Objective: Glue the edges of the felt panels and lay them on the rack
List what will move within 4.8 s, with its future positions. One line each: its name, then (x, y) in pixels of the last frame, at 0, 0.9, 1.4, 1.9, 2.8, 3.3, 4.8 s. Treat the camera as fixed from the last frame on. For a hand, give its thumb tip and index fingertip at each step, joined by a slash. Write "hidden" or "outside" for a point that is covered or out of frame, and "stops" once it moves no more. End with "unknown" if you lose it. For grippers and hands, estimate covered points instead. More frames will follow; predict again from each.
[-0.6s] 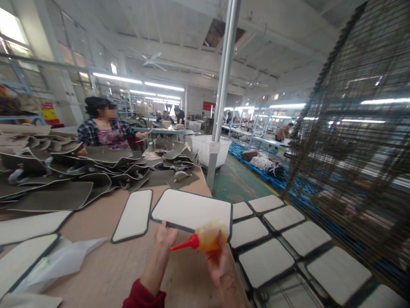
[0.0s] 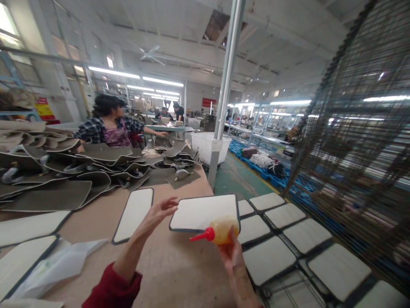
glue squeeze bottle with red nozzle: (222, 231) (297, 217) (305, 216) (314, 229) (314, 243) (315, 248) (317, 244)
long white felt panel with dark edging: (205, 213) (193, 228) (181, 244) (176, 243) (168, 237) (168, 234) (181, 240)
right hand: (233, 227)/(224, 223) (311, 220)/(305, 208) (322, 224)/(313, 198) (330, 236)/(316, 205) (337, 254)/(312, 207) (344, 260)/(314, 211) (331, 254)/(338, 235)

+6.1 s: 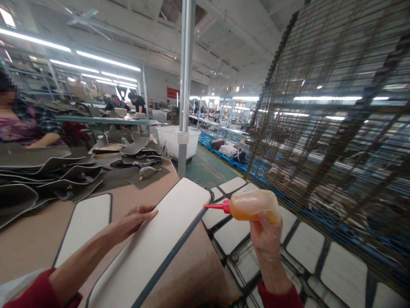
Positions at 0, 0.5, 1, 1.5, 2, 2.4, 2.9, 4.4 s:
glue squeeze bottle with red nozzle: (253, 206) (249, 207) (243, 208) (239, 210) (235, 214) (231, 220) (225, 226) (223, 186)
long white felt panel with dark edging: (152, 243) (156, 245) (159, 241) (166, 233) (169, 226) (170, 219) (168, 212) (165, 226)
left hand: (162, 214)/(167, 213) (165, 212)/(169, 213) (168, 207)/(169, 208) (171, 200)/(172, 202) (173, 195)/(172, 197) (173, 191)/(171, 194) (170, 187)/(167, 190) (167, 202)/(173, 195)
right hand: (257, 210)/(264, 198) (254, 211)/(260, 197) (248, 211)/(253, 197) (244, 212)/(248, 197) (240, 217)/(243, 200) (238, 223)/(240, 203) (231, 230)/(232, 206) (223, 192)/(233, 183)

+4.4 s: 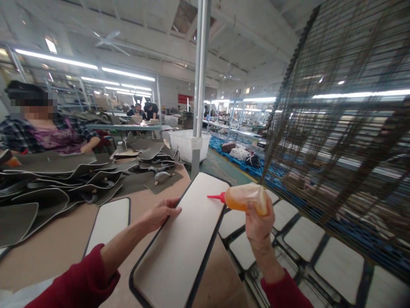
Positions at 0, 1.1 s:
glue squeeze bottle with red nozzle: (245, 198) (251, 243)
long white felt panel with dark edging: (184, 240) (194, 237)
left hand: (187, 213)/(191, 205) (200, 219)/(200, 207)
right hand: (246, 205)/(257, 195) (251, 249)/(266, 231)

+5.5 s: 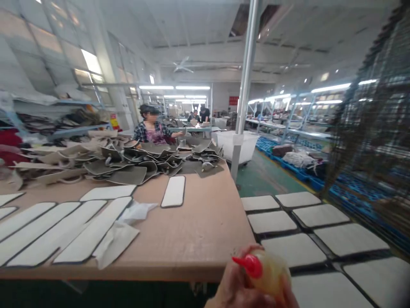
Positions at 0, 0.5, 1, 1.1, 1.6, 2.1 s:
glue squeeze bottle with red nozzle: (267, 272) (151, 215) (155, 213) (155, 214) (151, 215) (151, 215)
left hand: outside/(259, 248) (155, 216)/(150, 204) (157, 219)/(153, 205) (157, 218)/(154, 205) (126, 201)/(142, 198) (171, 198)/(192, 202)

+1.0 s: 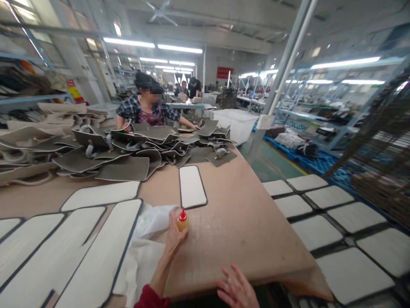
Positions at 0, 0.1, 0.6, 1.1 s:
left hand: (185, 228)/(174, 210) (186, 227)/(176, 209) (154, 223)/(168, 210) (223, 213)/(245, 212)

